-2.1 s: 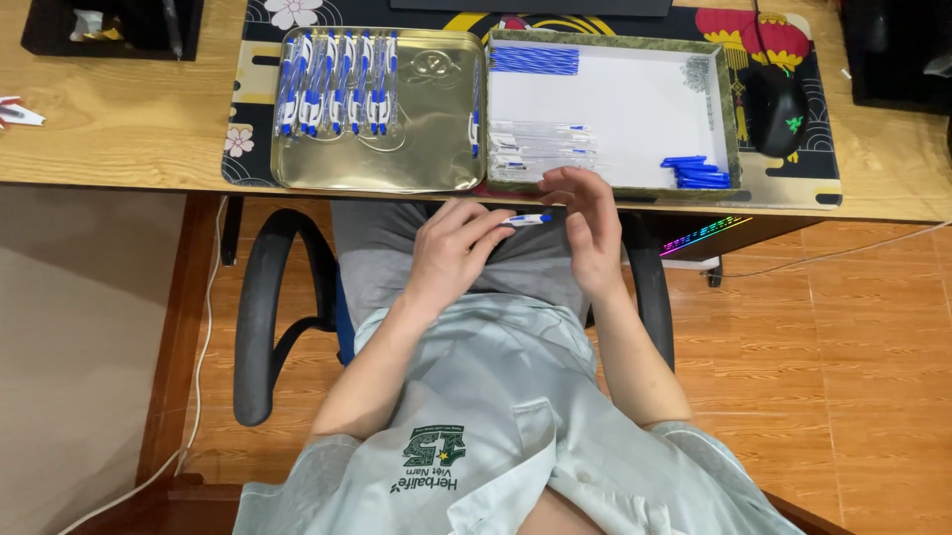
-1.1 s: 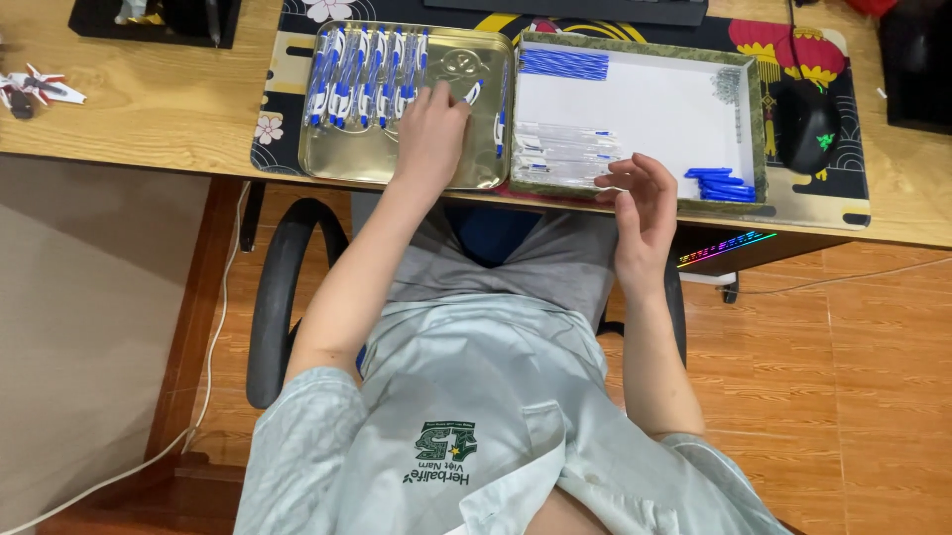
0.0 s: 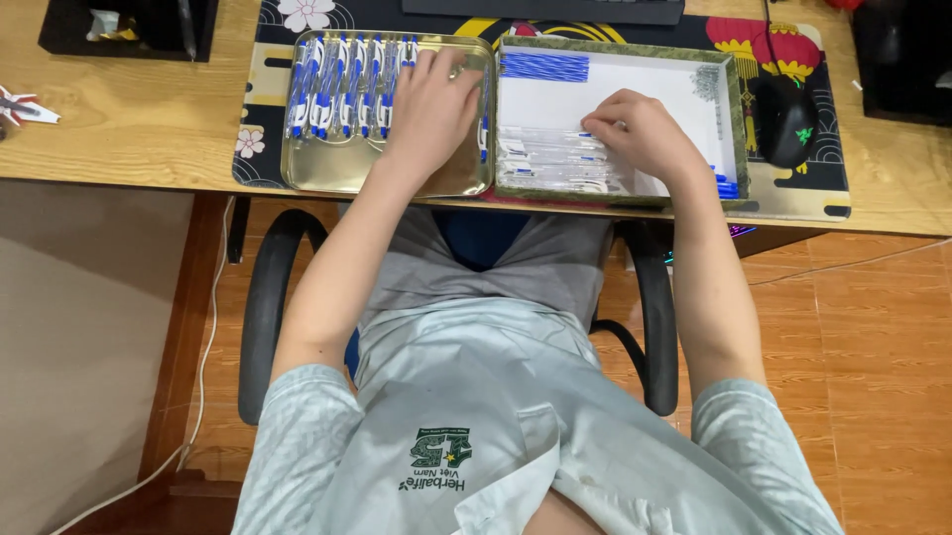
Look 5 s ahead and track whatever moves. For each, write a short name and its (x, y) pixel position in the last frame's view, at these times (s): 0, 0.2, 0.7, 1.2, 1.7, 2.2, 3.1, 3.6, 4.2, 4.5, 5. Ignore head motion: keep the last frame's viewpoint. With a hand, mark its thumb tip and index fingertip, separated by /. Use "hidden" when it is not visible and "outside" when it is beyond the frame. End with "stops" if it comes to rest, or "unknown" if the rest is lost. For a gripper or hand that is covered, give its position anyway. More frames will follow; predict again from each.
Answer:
clear pen barrel with white clip: (547, 132) (544, 133) (550, 115) (551, 93) (494, 185) (492, 200) (503, 229) stops
small metal spring: hidden hidden hidden hidden hidden (677, 114) (536, 218) (534, 220) hidden hidden hidden
left hand: (474, 91)/(476, 78) (488, 96)/(491, 85) (519, 111)/(521, 101) (530, 118)/(531, 109) (497, 197)/(499, 158) (495, 212)/(498, 196) (508, 237)/(503, 227) stops
right hand: (590, 125)/(583, 128) (589, 133)/(583, 133) (597, 116)/(590, 117) (692, 62)/(683, 67) (711, 96)/(710, 95) (689, 114)/(699, 128) (542, 224)/(530, 215) (540, 224)/(530, 216) (588, 112)/(576, 115) (565, 116)/(568, 103) (560, 115)/(568, 101)

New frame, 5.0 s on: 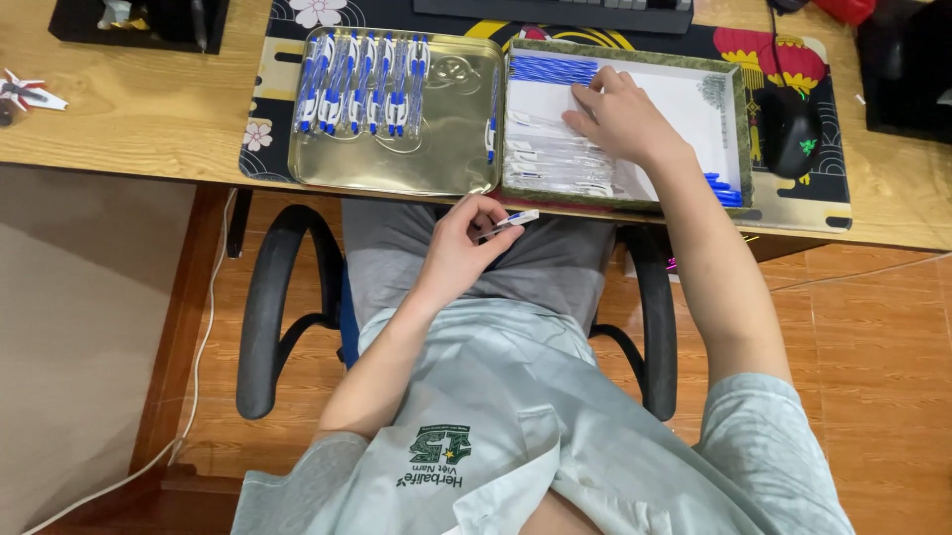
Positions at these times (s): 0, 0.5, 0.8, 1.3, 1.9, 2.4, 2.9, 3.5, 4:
clear pen barrel with white clip: (503, 224) (464, 169) (457, 160) (462, 169) (477, 178) (504, 178) (502, 180) (494, 168) (488, 165)
blue ink refill: (556, 80) (579, 98) (600, 90) (543, 149) (551, 162) (595, 125) (587, 136) (547, 127) hidden
left hand: (517, 230)/(504, 225) (476, 177)/(476, 139) (474, 155)/(485, 135) (492, 160)/(498, 155) (512, 172)/(509, 165) (529, 174)/(537, 149) (532, 178)/(538, 162) (514, 165)/(516, 148) (509, 159)/(517, 149)
right hand: (568, 114)/(576, 101) (621, 112)/(622, 121) (616, 113)/(616, 108) (578, 148)/(576, 148) (567, 160)/(560, 155) (554, 155)/(559, 140) (557, 156)/(554, 146) (699, 143)/(724, 171) (702, 153)/(703, 166)

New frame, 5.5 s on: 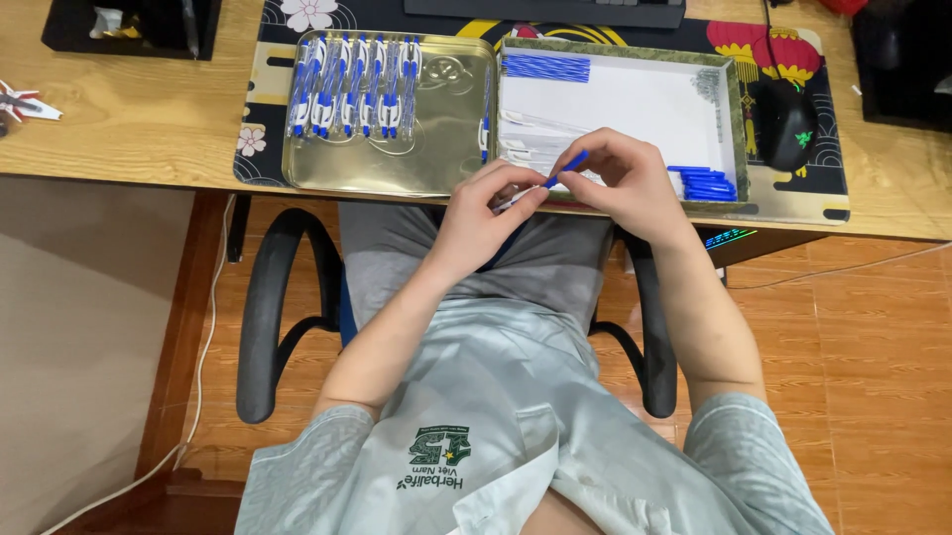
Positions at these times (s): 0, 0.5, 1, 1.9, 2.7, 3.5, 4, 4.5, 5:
clear pen barrel with white clip: (509, 201) (506, 199) (510, 198) (532, 199) (535, 198) (454, 137) (447, 125) (448, 114) (425, 90)
blue pen plunger: (567, 168) (560, 174) (546, 182) (569, 194) (568, 194) (471, 112) (422, 137) hidden hidden
left hand: (545, 193)/(548, 178) (538, 186)/(540, 176) (544, 191)/(541, 176) (542, 204)/(548, 188) (538, 203)/(539, 194) (467, 140)/(466, 129) (437, 133)/(435, 126) (433, 140)/(439, 135) (442, 113)/(426, 118)
right hand: (559, 179)/(563, 158) (550, 186)/(553, 170) (551, 187)/(554, 177) (528, 208)/(551, 124) (553, 198)/(570, 126) (631, 173)/(663, 109) (634, 174)/(664, 115) stops

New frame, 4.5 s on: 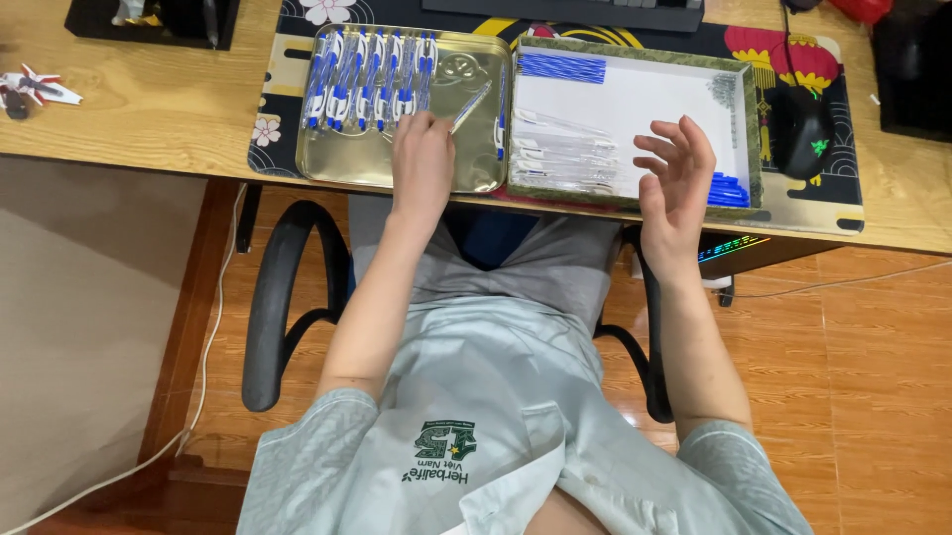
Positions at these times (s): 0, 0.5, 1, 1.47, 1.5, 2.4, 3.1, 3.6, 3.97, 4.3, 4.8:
clear pen barrel with white clip: (461, 113) (439, 89) stops
clear pen barrel with white clip: (564, 125) (564, 125) (564, 125) (561, 124) (561, 125) (513, 142) (518, 180) (520, 181) (521, 181) (520, 188) (534, 179)
small metal spring: hidden hidden hidden hidden hidden hidden hidden hidden (696, 108) (679, 111) (645, 118)
left hand: (445, 138)/(451, 133) (455, 112)/(439, 117) (457, 108)/(440, 113) (456, 113)/(443, 111) (457, 113)/(444, 111) (528, 141)/(537, 150) (520, 171)/(529, 179) (523, 174)/(530, 180) (524, 173)/(530, 180) (524, 179)/(537, 182) (538, 192)/(549, 147)
right hand: (647, 174)/(684, 119) (649, 173)/(681, 124) (628, 134)/(625, 106) (584, 131)/(584, 123) (583, 131)/(583, 123) (636, 104)/(630, 108) (664, 118)/(706, 98) (688, 107)/(706, 117) (703, 110)/(701, 107) (701, 130)/(694, 123) (660, 128)/(645, 117)

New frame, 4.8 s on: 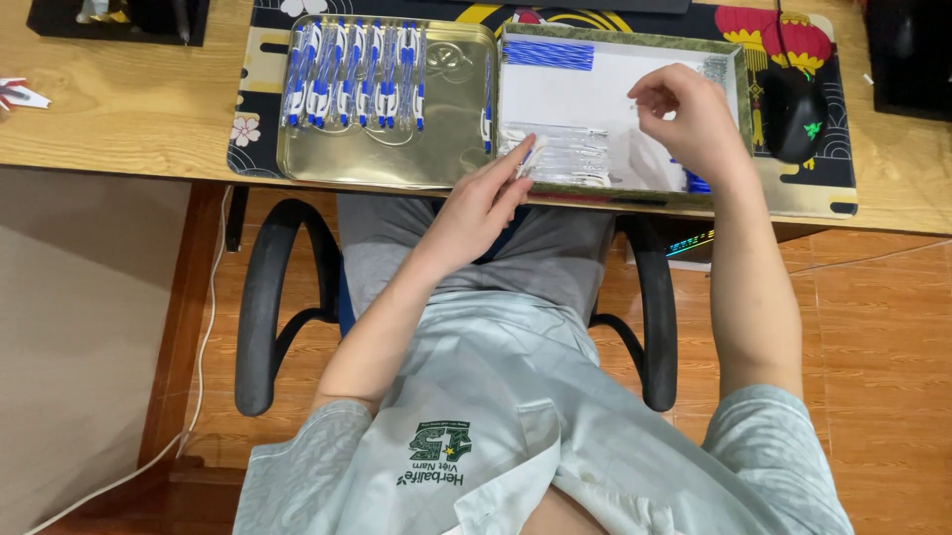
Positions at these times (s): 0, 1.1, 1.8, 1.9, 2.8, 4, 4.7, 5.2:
clear pen barrel with white clip: (519, 169) (529, 181) (522, 183) (519, 183) (519, 189) (497, 165) (502, 182) (497, 177)
small metal spring: (634, 101) (565, 164) hidden hidden hidden hidden hidden hidden
blue ink refill: hidden hidden hidden hidden (546, 58) (589, 119) (588, 126) (569, 139)
left hand: (524, 183)/(534, 135) (535, 189)/(550, 168) (537, 189)/(550, 167) (532, 188)/(544, 166) (533, 193)/(546, 177) (508, 167)/(526, 144) (528, 178)/(528, 168) (525, 171)/(528, 155)
right hand: (649, 112)/(633, 100) (573, 172)/(568, 156) (561, 169)/(563, 153) (555, 153)/(557, 144) (556, 97)/(569, 84) (593, 101)/(592, 136) (610, 108)/(620, 91) (594, 119)/(581, 116)

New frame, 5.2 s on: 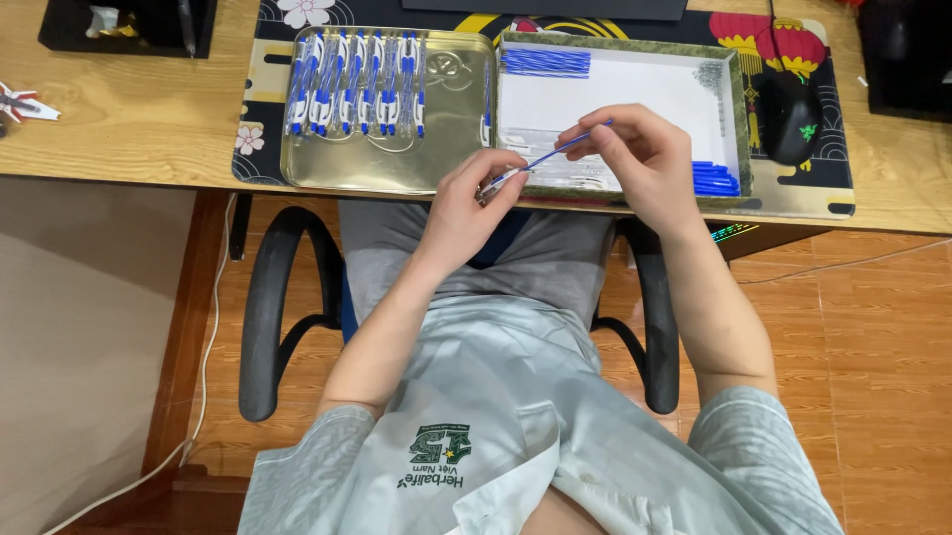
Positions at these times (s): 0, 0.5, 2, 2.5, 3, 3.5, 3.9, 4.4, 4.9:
clear pen barrel with white clip: (497, 183) (504, 186) (503, 218) (502, 244) (496, 235) (491, 235) (492, 236) (495, 237) (510, 232)
blue ink refill: (567, 146) (504, 186) hidden hidden hidden hidden hidden hidden hidden
blue pen plunger: hidden (690, 164) (648, 148) (555, 211) (544, 215) (537, 219) (535, 219) (523, 226) (544, 227)
left hand: (524, 176)/(527, 161) (522, 187)/(526, 173) (523, 217)/(527, 196) (529, 241)/(535, 227) (520, 229)/(526, 217) (517, 228)/(520, 219) (517, 229)/(518, 220) (519, 234)/(522, 215) (513, 235)/(519, 222)
right hand: (591, 126)/(578, 123) (693, 136)/(698, 133) (643, 160)/(643, 114) (557, 206)/(563, 195) (543, 215)/(549, 205) (539, 218)/(542, 209) (544, 217)/(540, 207) (528, 230)/(527, 219) (520, 248)/(527, 183)

